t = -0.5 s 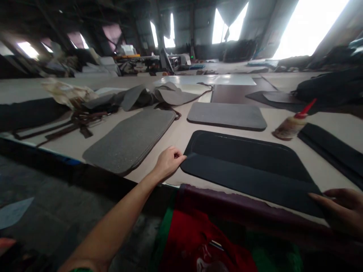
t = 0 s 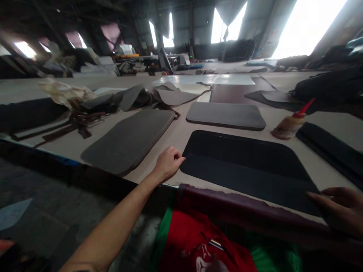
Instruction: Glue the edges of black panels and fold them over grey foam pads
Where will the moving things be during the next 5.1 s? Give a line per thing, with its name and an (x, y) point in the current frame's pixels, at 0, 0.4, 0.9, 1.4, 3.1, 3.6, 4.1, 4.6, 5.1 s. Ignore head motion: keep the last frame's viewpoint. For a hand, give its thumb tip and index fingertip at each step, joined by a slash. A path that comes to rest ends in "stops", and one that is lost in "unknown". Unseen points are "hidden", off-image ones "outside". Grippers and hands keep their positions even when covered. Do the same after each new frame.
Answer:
black fabric strip: (239, 178) (232, 176) stops
glue bottle with red nozzle: (289, 126) (289, 126) (289, 126) (289, 126) (292, 124) (232, 151) (210, 159) (200, 155) (198, 152)
left hand: (184, 158)/(180, 161) (176, 155)/(177, 151) (220, 188)/(226, 180) (188, 178)/(192, 169) (189, 178)/(192, 169) (186, 169)/(185, 157) (185, 171)/(182, 153) stops

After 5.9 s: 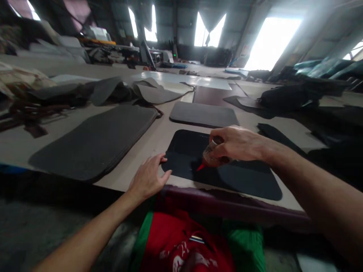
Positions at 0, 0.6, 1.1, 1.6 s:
glue bottle with red nozzle: (213, 155) (288, 170) (336, 191) (359, 180)
right hand: (215, 153)/(214, 149) (289, 169)/(285, 163) (341, 188)/(334, 183) outside/(345, 174)

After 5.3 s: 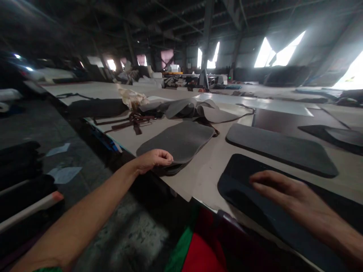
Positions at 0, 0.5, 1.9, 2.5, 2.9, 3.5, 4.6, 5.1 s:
grey foam pad: (179, 141) (172, 140) (173, 138) (173, 139) (176, 137) (178, 141) (187, 157) (301, 163)
left hand: (172, 164)/(167, 165) (171, 166)/(166, 168) (176, 171)/(171, 172) (177, 165)/(174, 165) (157, 138)/(157, 140) (158, 173)/(164, 173) unknown
right hand: (242, 184)/(240, 183) (174, 163)/(178, 172) (175, 169)/(179, 169) (176, 170)/(179, 169) unknown

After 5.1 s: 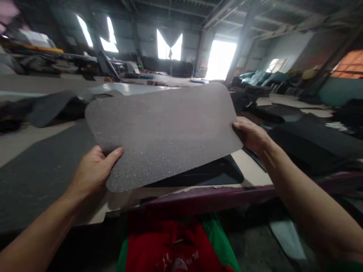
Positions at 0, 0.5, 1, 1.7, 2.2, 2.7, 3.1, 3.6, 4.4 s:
grey foam pad: (169, 134) (196, 161) (197, 160) (195, 162) (194, 162) (194, 162) (193, 159) stops
left hand: (123, 150)/(119, 151) (149, 154)/(143, 154) (152, 155)/(145, 154) (146, 150)/(145, 152) (147, 159)/(145, 161) (147, 160)/(144, 158) (146, 160)/(147, 161) (197, 177)/(200, 164) (174, 150)/(171, 140)
right hand: (233, 127)/(233, 127) (236, 161)/(241, 165) (234, 162)/(238, 165) (234, 163)/(236, 161) (234, 164)/(237, 164) (234, 164)/(237, 164) (234, 163)/(236, 165) (203, 171)/(202, 157) (199, 157)/(203, 145)

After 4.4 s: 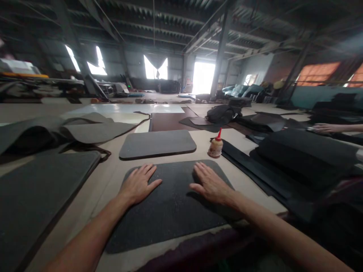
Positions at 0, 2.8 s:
grey foam pad: (173, 198) (154, 106)
left hand: (160, 180)/(156, 167) (88, 121)/(90, 124)
right hand: (190, 188)/(194, 170) (205, 113)/(201, 115)

